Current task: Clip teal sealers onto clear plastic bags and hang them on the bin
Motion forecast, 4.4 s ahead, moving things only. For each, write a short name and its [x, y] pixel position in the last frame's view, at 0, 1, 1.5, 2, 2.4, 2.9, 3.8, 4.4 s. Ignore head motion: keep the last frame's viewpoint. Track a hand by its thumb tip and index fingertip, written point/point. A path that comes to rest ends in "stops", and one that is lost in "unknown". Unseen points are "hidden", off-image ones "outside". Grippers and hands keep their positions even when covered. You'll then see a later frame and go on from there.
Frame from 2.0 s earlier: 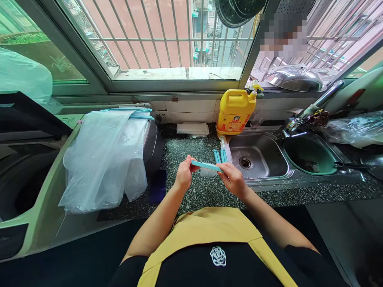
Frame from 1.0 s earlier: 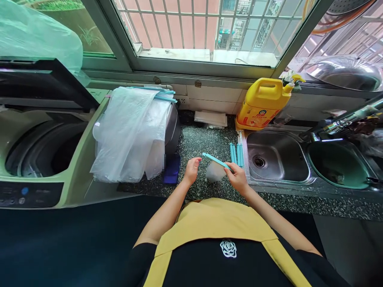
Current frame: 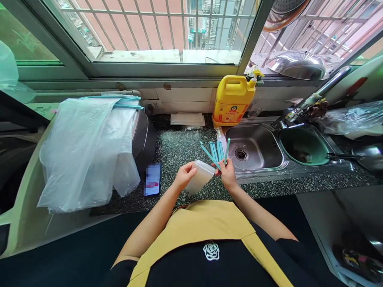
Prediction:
teal sealing clip: [214, 159] [209, 161] [209, 161] [210, 163] [210, 164] [221, 149] [222, 155] [222, 155]
small clear plastic bag: [199, 177] [200, 174] [199, 173] [197, 174] [198, 173] [196, 175] [192, 136] [188, 118]
left hand: [198, 169]/[200, 169] [207, 155]/[204, 161] [207, 156]/[205, 160] [208, 157]/[207, 158] [208, 157]/[208, 158] [206, 161]/[203, 161] [183, 135]/[181, 136] [176, 111]/[175, 109]
right hand: [220, 160]/[220, 162] [217, 169]/[213, 164] [219, 167]/[215, 166] [217, 168]/[214, 167] [216, 170]/[214, 168] [219, 154]/[221, 156] [205, 127]/[205, 130] [200, 116]/[199, 115]

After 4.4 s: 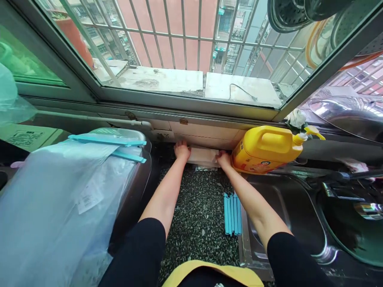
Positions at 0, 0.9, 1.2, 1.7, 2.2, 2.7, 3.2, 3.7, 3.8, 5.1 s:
teal sealing clip: [108, 140] [113, 133] [117, 125] [213, 214] [221, 240] [222, 230] [223, 233] [234, 215] [240, 211] [225, 222]
long clear plastic bag: [51, 207] [86, 214] [61, 234] outside [206, 279] [214, 274] outside [210, 260] [204, 248] [205, 255]
left hand: [191, 146]/[189, 143] [48, 131]/[64, 134] [13, 113]/[53, 141] outside [201, 274]/[204, 279] outside/[216, 286] outside/[224, 284] [218, 271]/[221, 241] [209, 257]/[218, 243] [235, 254]/[229, 240]
right hand: [217, 155]/[217, 152] [122, 145]/[125, 143] [126, 150]/[128, 144] outside/[227, 259] outside outside/[238, 281] outside/[248, 275] [259, 280]/[255, 252] [261, 273]/[255, 250] [239, 258]/[236, 250]

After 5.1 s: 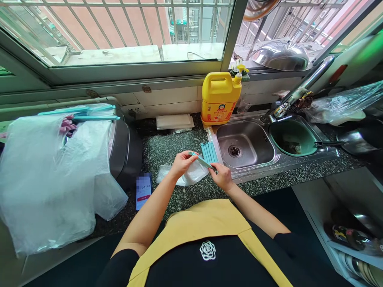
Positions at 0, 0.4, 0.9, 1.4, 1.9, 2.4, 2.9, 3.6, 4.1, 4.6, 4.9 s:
teal sealing clip: [203, 161] [203, 160] [213, 152] [215, 155] [216, 158] [216, 158] [216, 158] hidden hidden hidden hidden
long clear plastic bag: [187, 175] [186, 176] [169, 181] [168, 181] [179, 160] [164, 109] [163, 114] hidden hidden hidden hidden
teal sealing clip: hidden hidden hidden hidden hidden hidden hidden [68, 108] [52, 103] [22, 89] [108, 129]
long clear plastic bag: hidden hidden hidden hidden hidden hidden hidden [73, 176] [64, 170] [56, 169] [110, 188]
left hand: [199, 156]/[198, 156] [199, 155]/[199, 155] [196, 169]/[197, 160] [196, 166]/[201, 159] [191, 156]/[194, 150] [153, 105]/[157, 104] [157, 110]/[158, 107] [29, 97]/[40, 98] [18, 98]/[30, 103] outside [43, 108]/[75, 132]

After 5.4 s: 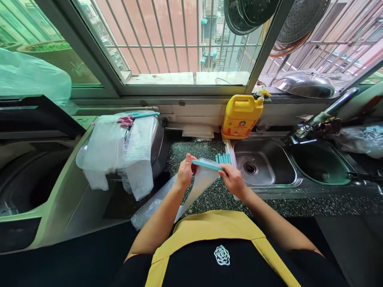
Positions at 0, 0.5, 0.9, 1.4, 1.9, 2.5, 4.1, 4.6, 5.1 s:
teal sealing clip: [207, 165] [208, 168] [210, 166] [210, 168] [212, 164] [221, 169] [224, 168] stops
long clear plastic bag: [197, 187] [199, 190] [200, 186] [197, 190] [199, 185] [204, 180] [200, 164] [192, 111] [194, 126]
clear plastic bag with teal clip: [153, 206] [153, 206] [153, 206] [160, 197] [171, 187] stops
left hand: [189, 151]/[197, 163] [191, 154]/[196, 165] [196, 160]/[200, 168] [185, 172]/[183, 169] [203, 184]/[207, 183] [219, 162]/[216, 166] [216, 151]/[216, 149] [181, 110]/[180, 108] [185, 122]/[184, 119]
right hand: [220, 171]/[215, 167] [221, 176]/[216, 170] [222, 175]/[217, 166] [219, 177]/[216, 168] [220, 173]/[217, 169] [227, 177]/[225, 173] [216, 143]/[218, 146] [216, 111]/[217, 111] [208, 122]/[209, 120]

